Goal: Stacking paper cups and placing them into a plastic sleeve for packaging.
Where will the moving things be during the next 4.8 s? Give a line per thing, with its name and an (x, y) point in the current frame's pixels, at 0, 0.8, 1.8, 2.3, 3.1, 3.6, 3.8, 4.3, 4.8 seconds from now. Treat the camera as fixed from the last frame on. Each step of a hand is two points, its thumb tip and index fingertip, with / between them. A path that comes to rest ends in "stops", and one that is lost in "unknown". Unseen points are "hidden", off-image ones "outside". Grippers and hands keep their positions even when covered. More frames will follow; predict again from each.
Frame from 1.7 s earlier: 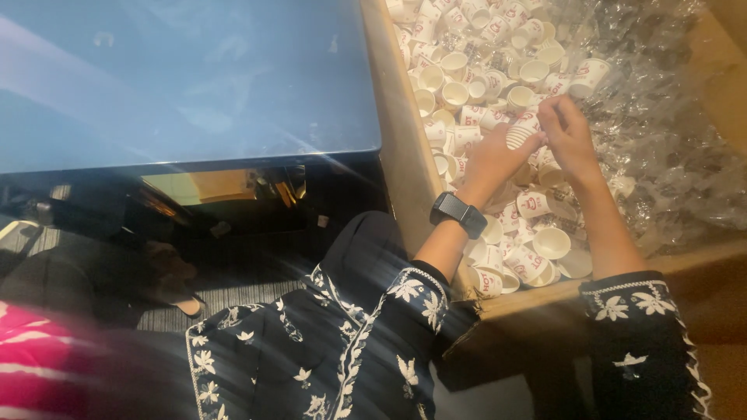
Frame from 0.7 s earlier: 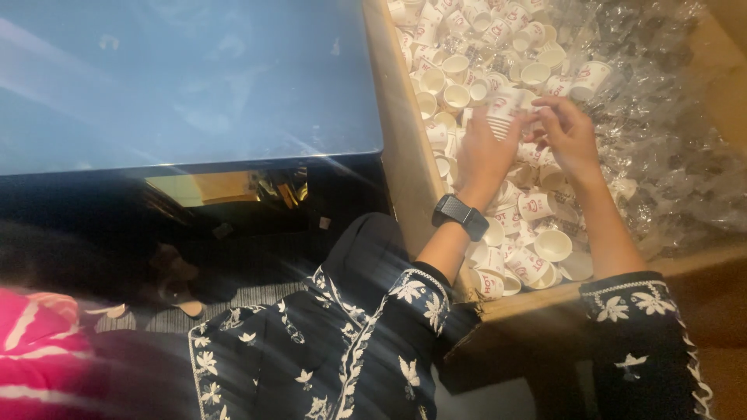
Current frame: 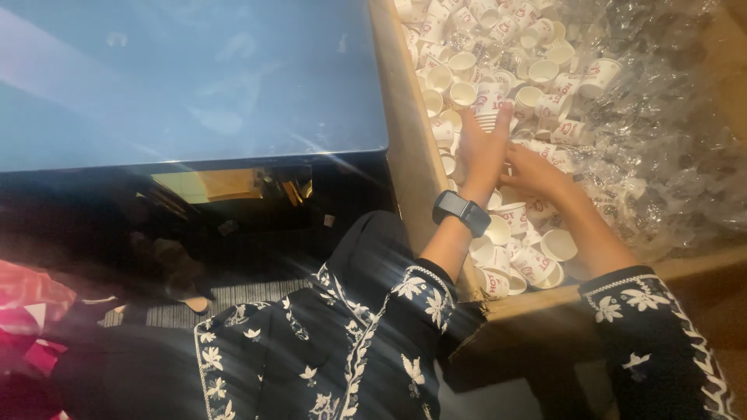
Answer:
stack of nested white paper cups: (488, 110) (507, 120) (526, 135) (519, 134) (516, 131) (526, 143) (527, 145) (524, 143) (505, 115)
left hand: (508, 104)/(478, 104) (527, 129)/(502, 106) (537, 145)/(515, 121) (536, 151)/(506, 129) (528, 146)/(500, 121) (530, 161)/(513, 133) (528, 162)/(515, 132) (526, 159)/(514, 127) (526, 125)/(493, 98)
right hand: (497, 177)/(492, 149) (545, 107)/(530, 105) (571, 112)/(565, 104) (566, 134)/(563, 150) (521, 185)/(512, 164) (591, 113)/(584, 102) (584, 113)/(580, 102) (580, 110)/(572, 101) (521, 145)/(523, 130)

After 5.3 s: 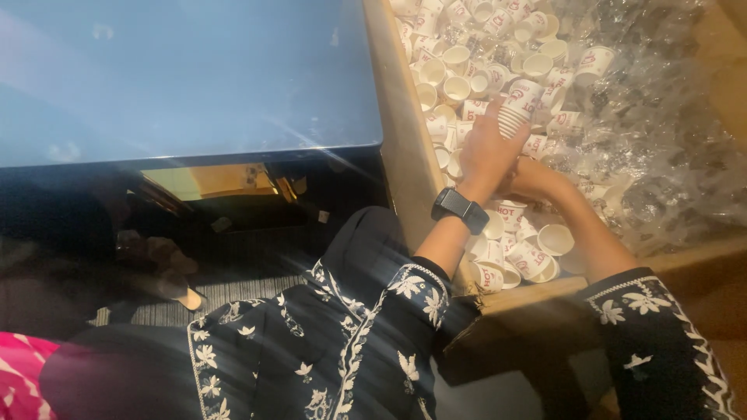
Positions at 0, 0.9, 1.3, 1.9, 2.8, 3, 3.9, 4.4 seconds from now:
stack of nested white paper cups: (516, 110) (522, 131) (514, 117) (516, 125) (517, 117) (517, 116) (515, 108) (497, 96)
left hand: (529, 126)/(497, 95) (534, 146)/(507, 117) (527, 130)/(500, 102) (523, 139)/(501, 111) (528, 132)/(503, 100) (528, 132)/(504, 102) (537, 127)/(512, 100) (514, 102)/(479, 81)
right hand: (492, 186)/(493, 173) (566, 134)/(563, 86) (498, 158)/(504, 141) (567, 123)/(568, 91) (525, 161)/(523, 133) (526, 156)/(528, 132) (565, 95)/(551, 88) (492, 184)/(480, 143)

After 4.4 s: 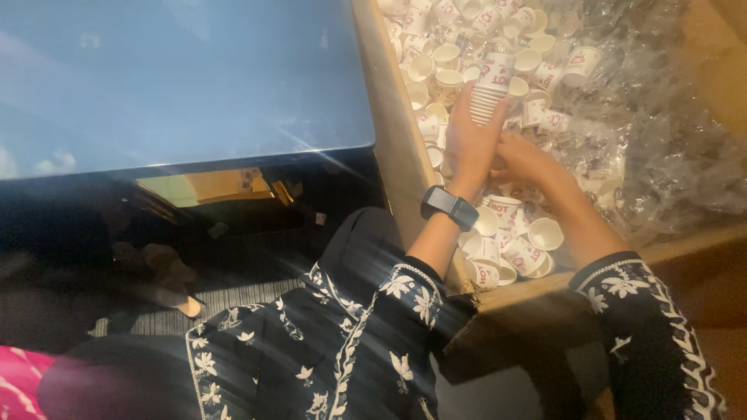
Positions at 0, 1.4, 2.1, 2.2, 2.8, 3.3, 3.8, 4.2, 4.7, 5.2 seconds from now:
stack of nested white paper cups: (489, 93) (506, 125) (509, 127) (507, 127) (496, 110) (496, 118) (500, 126) (487, 101) (489, 101) (502, 122)
white paper cup with red print: hidden (583, 88) (549, 103) (542, 104) hidden hidden hidden hidden hidden hidden
white paper cup with red print: hidden hidden hidden hidden hidden (530, 116) (533, 96) hidden hidden hidden
left hand: (506, 99)/(472, 79) (470, 107)/(481, 106) (446, 119)/(464, 114) (445, 120)/(461, 115) (504, 149)/(491, 117) (496, 153)/(481, 124) (493, 159)/(481, 135) (491, 136)/(480, 110) (490, 137)/(483, 112) (492, 156)/(481, 131)
right hand: (489, 182)/(476, 141) (620, 69)/(579, 73) (551, 103)/(545, 78) (532, 111)/(534, 80) (546, 99)/(532, 87) (514, 126)/(521, 106) (541, 106)/(552, 86) (501, 140)/(505, 110) (466, 178)/(466, 144) (540, 124)/(550, 68)

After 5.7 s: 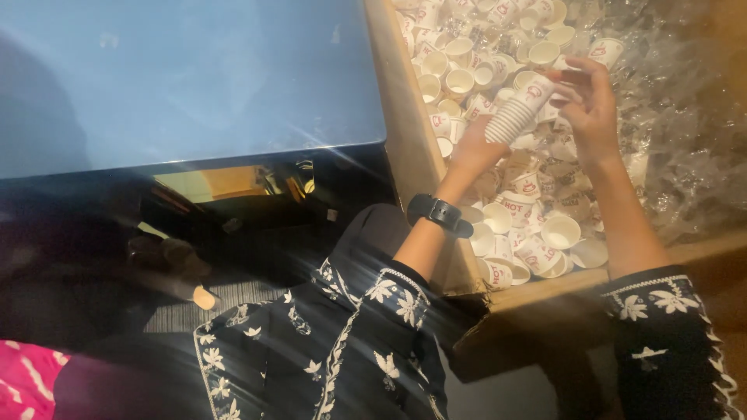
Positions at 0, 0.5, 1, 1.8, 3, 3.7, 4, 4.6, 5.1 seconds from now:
stack of nested white paper cups: (516, 112) (500, 97) (499, 98) (512, 89) (298, 100) (305, 102) (337, 89) (589, 67) (563, 77)
left hand: (506, 151)/(494, 122) (506, 133)/(489, 110) (505, 133)/(485, 107) (515, 132)/(503, 97) (318, 133)/(296, 101) (325, 138)/(301, 112) (358, 137)/(332, 111) (557, 117)/(539, 80) (516, 128)/(509, 99)
right hand: (562, 107)/(571, 64) (501, 172)/(493, 164) (502, 141)/(504, 109) (566, 97)/(597, 49) (538, 124)/(528, 112) (479, 149)/(474, 139) (479, 125)/(482, 92) (601, 61)/(668, 27) (566, 79)/(636, 31)

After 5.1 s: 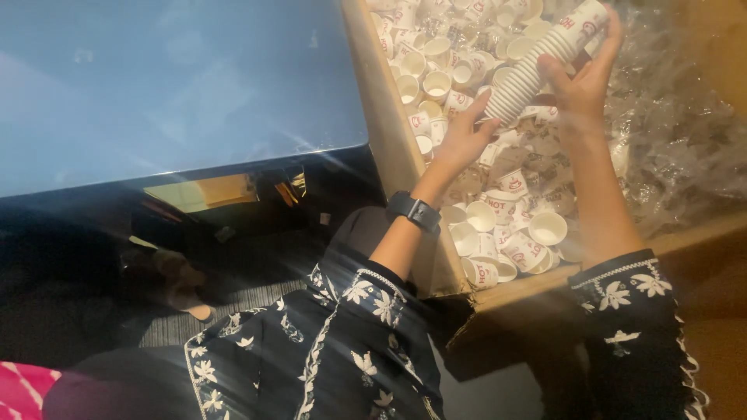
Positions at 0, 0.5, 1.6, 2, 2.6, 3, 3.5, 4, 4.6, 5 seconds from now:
stack of nested white paper cups: (542, 65) (527, 68) (530, 69) (528, 71) (529, 75) (536, 68) stops
left hand: (498, 120)/(491, 91) (486, 119)/(481, 93) (489, 116)/(486, 98) (489, 112)/(484, 101) (490, 114)/(486, 105) (489, 119)/(490, 97) stops
right hand: (543, 67)/(610, 15) (527, 71)/(587, 16) (528, 70)/(588, 17) (525, 71)/(584, 18) (526, 77)/(583, 23) (534, 70)/(597, 20) stops

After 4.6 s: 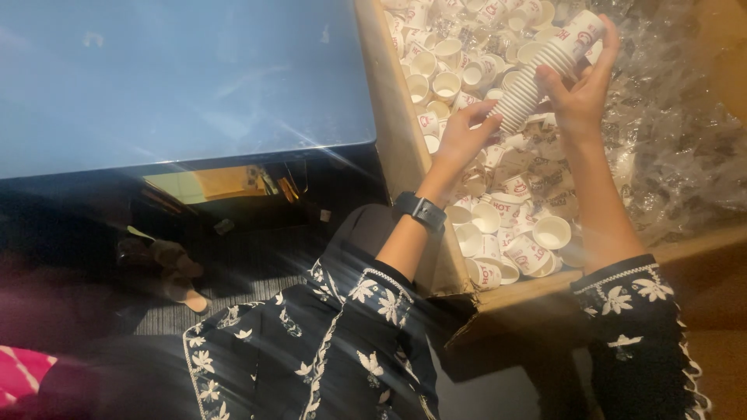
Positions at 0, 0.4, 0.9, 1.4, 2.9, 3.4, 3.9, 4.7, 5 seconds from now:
stack of nested white paper cups: (543, 72) (543, 72) (544, 72) (541, 74) (532, 81) (530, 80) (527, 82) (526, 84) (521, 87)
left hand: (499, 117)/(499, 103) (500, 117)/(500, 104) (500, 118)/(499, 105) (499, 114)/(497, 107) (500, 113)/(494, 115) (499, 111)/(493, 114) (499, 109)/(491, 117) stops
right hand: (538, 74)/(604, 23) (539, 74)/(605, 23) (539, 74)/(605, 21) (537, 77)/(599, 24) (525, 87)/(582, 33) (523, 87)/(581, 30) (517, 92)/(569, 33) (522, 84)/(569, 33) (521, 85)/(564, 35)

